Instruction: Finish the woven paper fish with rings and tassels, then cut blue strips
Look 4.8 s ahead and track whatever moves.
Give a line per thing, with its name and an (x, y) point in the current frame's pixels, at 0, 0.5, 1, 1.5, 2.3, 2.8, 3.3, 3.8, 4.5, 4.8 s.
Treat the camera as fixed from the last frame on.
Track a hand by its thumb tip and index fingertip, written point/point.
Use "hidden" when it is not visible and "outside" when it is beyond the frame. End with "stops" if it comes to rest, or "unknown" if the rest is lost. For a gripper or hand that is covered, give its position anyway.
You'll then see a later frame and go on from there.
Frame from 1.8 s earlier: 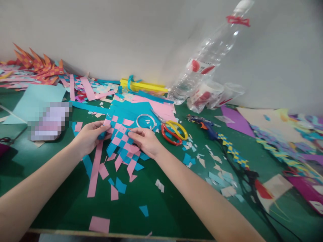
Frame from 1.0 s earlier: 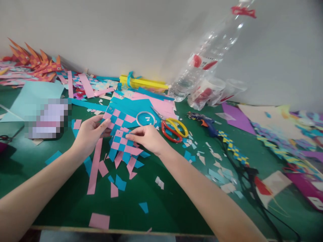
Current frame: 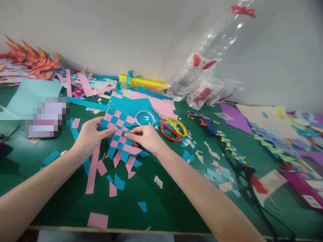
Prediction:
pink and blue woven paper fish: (115, 120) (114, 119) (113, 117) (112, 118) (110, 117) (115, 122) (117, 122) (114, 113) (91, 109) (93, 110)
pink and blue woven paper fish: (123, 143) (122, 141) (121, 138) (121, 139) (119, 139) (123, 146) (124, 145) (121, 138) (102, 121) (103, 120)
joined pair of woven paper fish: (129, 159) (129, 159) (129, 159) (129, 159) (129, 159) (129, 159) (129, 159) (129, 159) (125, 148) (127, 148)
left hand: (119, 130)/(117, 122) (119, 131)/(116, 124) (117, 129)/(114, 123) (116, 126)/(112, 124) (115, 126)/(111, 121) (120, 133)/(118, 128) (122, 131)/(119, 128) (114, 125)/(110, 124) (94, 115)/(93, 111) (94, 114)/(93, 111)
right hand: (122, 134)/(127, 139) (124, 132)/(129, 133) (123, 131)/(126, 132) (123, 131)/(126, 131) (123, 131)/(124, 131) (121, 136)/(123, 135) (124, 135)/(124, 134) (132, 120)/(128, 128) (121, 142)/(127, 130) (128, 139)/(126, 127)

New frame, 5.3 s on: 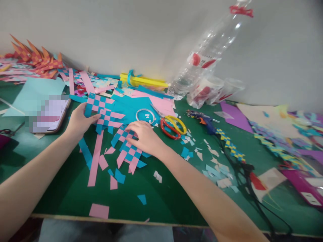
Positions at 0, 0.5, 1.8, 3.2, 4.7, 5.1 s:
pink and blue woven paper fish: (98, 105) (101, 104) (108, 107) stops
pink and blue woven paper fish: (107, 118) (107, 118) (114, 118) stops
joined pair of woven paper fish: (129, 145) (136, 150) stops
thin white tape roll: (145, 116) (145, 116) (127, 119) (119, 121) (116, 118) (118, 122)
left hand: (102, 115)/(97, 106) (101, 112)/(92, 100) (124, 135)/(129, 130) (121, 131)/(125, 130) (122, 132)/(124, 131) (123, 133)/(123, 134)
right hand: (127, 137)/(124, 132) (135, 131)/(129, 133) (126, 133)/(123, 134) (129, 131)/(125, 128) (128, 133)/(125, 133) (126, 133)/(128, 136)

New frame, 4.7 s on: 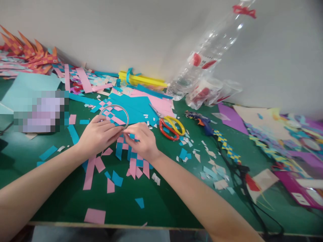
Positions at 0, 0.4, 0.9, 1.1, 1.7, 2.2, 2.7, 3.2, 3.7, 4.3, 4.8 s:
thin white tape roll: (114, 118) (116, 123) (117, 126) (117, 126) (117, 125) (118, 127) (108, 109) (133, 107) (147, 111) stops
left hand: (120, 133)/(122, 132) (121, 134)/(121, 135) (120, 134)/(118, 141) (119, 133)/(118, 140) (119, 132)/(120, 136) (121, 132)/(122, 138) (107, 117)/(109, 119) (110, 122)/(116, 111) (102, 118)/(103, 106) (118, 127)/(121, 126) (115, 124)/(117, 122)
right hand: (126, 134)/(123, 134) (124, 134)/(126, 137) (124, 137)/(124, 139) (123, 137)/(124, 139) (125, 134)/(125, 131) (127, 135)/(124, 135) (129, 130)/(126, 121) (140, 121)/(139, 108) (132, 126)/(127, 116) (124, 129)/(120, 125) (123, 130)/(120, 129)

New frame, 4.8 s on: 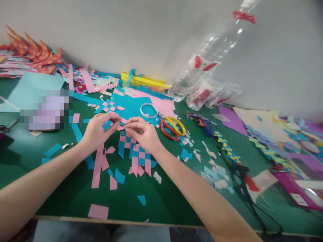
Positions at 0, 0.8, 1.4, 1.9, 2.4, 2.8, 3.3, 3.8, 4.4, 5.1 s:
pink and blue woven paper fish: (115, 122) (115, 122) (110, 120) (110, 120) (109, 121) (108, 121) (107, 121) (107, 121) (111, 120) (112, 120)
left hand: (119, 122)/(121, 121) (109, 116)/(113, 116) (106, 118)/(111, 112) (106, 123)/(111, 116) (109, 126)/(111, 116) (110, 128)/(113, 117) (111, 128)/(112, 117) (111, 128)/(111, 116) (112, 128)/(111, 114) (111, 127)/(112, 112)
right hand: (127, 129)/(123, 127) (128, 127)/(128, 121) (115, 125)/(115, 128) (115, 127)/(116, 129) (115, 126)/(115, 129) (115, 124)/(118, 129) (115, 125)/(118, 129) (115, 125)/(115, 124) (115, 128)/(123, 123) (128, 130)/(119, 131)

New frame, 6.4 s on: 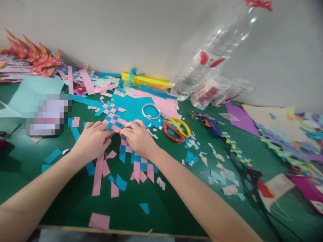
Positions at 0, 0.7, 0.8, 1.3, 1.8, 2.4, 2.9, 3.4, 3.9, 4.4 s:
left hand: (108, 135)/(114, 135) (103, 125)/(104, 121) (103, 125)/(105, 121) (104, 123)/(103, 113) (105, 125)/(107, 119) (111, 131)/(115, 129) (112, 133)/(118, 130) (112, 133)/(118, 130) (114, 132)/(111, 123) (110, 124)/(116, 127)
right hand: (127, 133)/(119, 136) (133, 130)/(125, 126) (134, 129)/(127, 126) (130, 132)/(126, 136) (134, 133)/(124, 130) (133, 130)/(126, 134) (131, 134)/(118, 131) (129, 135)/(117, 130) (133, 133)/(121, 124) (131, 134)/(120, 126)

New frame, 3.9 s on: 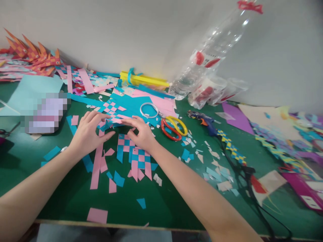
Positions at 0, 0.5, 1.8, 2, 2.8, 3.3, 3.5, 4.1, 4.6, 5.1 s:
pink and blue woven paper fish: (110, 108) (110, 111) (103, 115) (106, 115) (105, 117) (101, 121) (100, 120) (104, 117) (99, 121) (96, 123)
pink and blue woven paper fish: (113, 121) (114, 122) (111, 122) (113, 122) (112, 125) (111, 127) (111, 129) (112, 126) (109, 126) (108, 127)
left hand: (112, 129)/(109, 121) (109, 122)/(114, 125) (117, 133)/(116, 131) (120, 133)/(120, 128) (116, 128)/(114, 130) (121, 133)/(119, 134) (119, 131)/(117, 132) (115, 129)/(114, 132) (117, 133)/(117, 132) (117, 135)/(119, 131)
right hand: (130, 131)/(119, 122) (129, 132)/(118, 124) (122, 127)/(120, 129) (125, 125)/(123, 128) (121, 128)/(120, 130) (120, 129)/(118, 132) (122, 128)/(120, 128) (124, 133)/(118, 133) (121, 130)/(120, 134) (119, 130)/(120, 137)

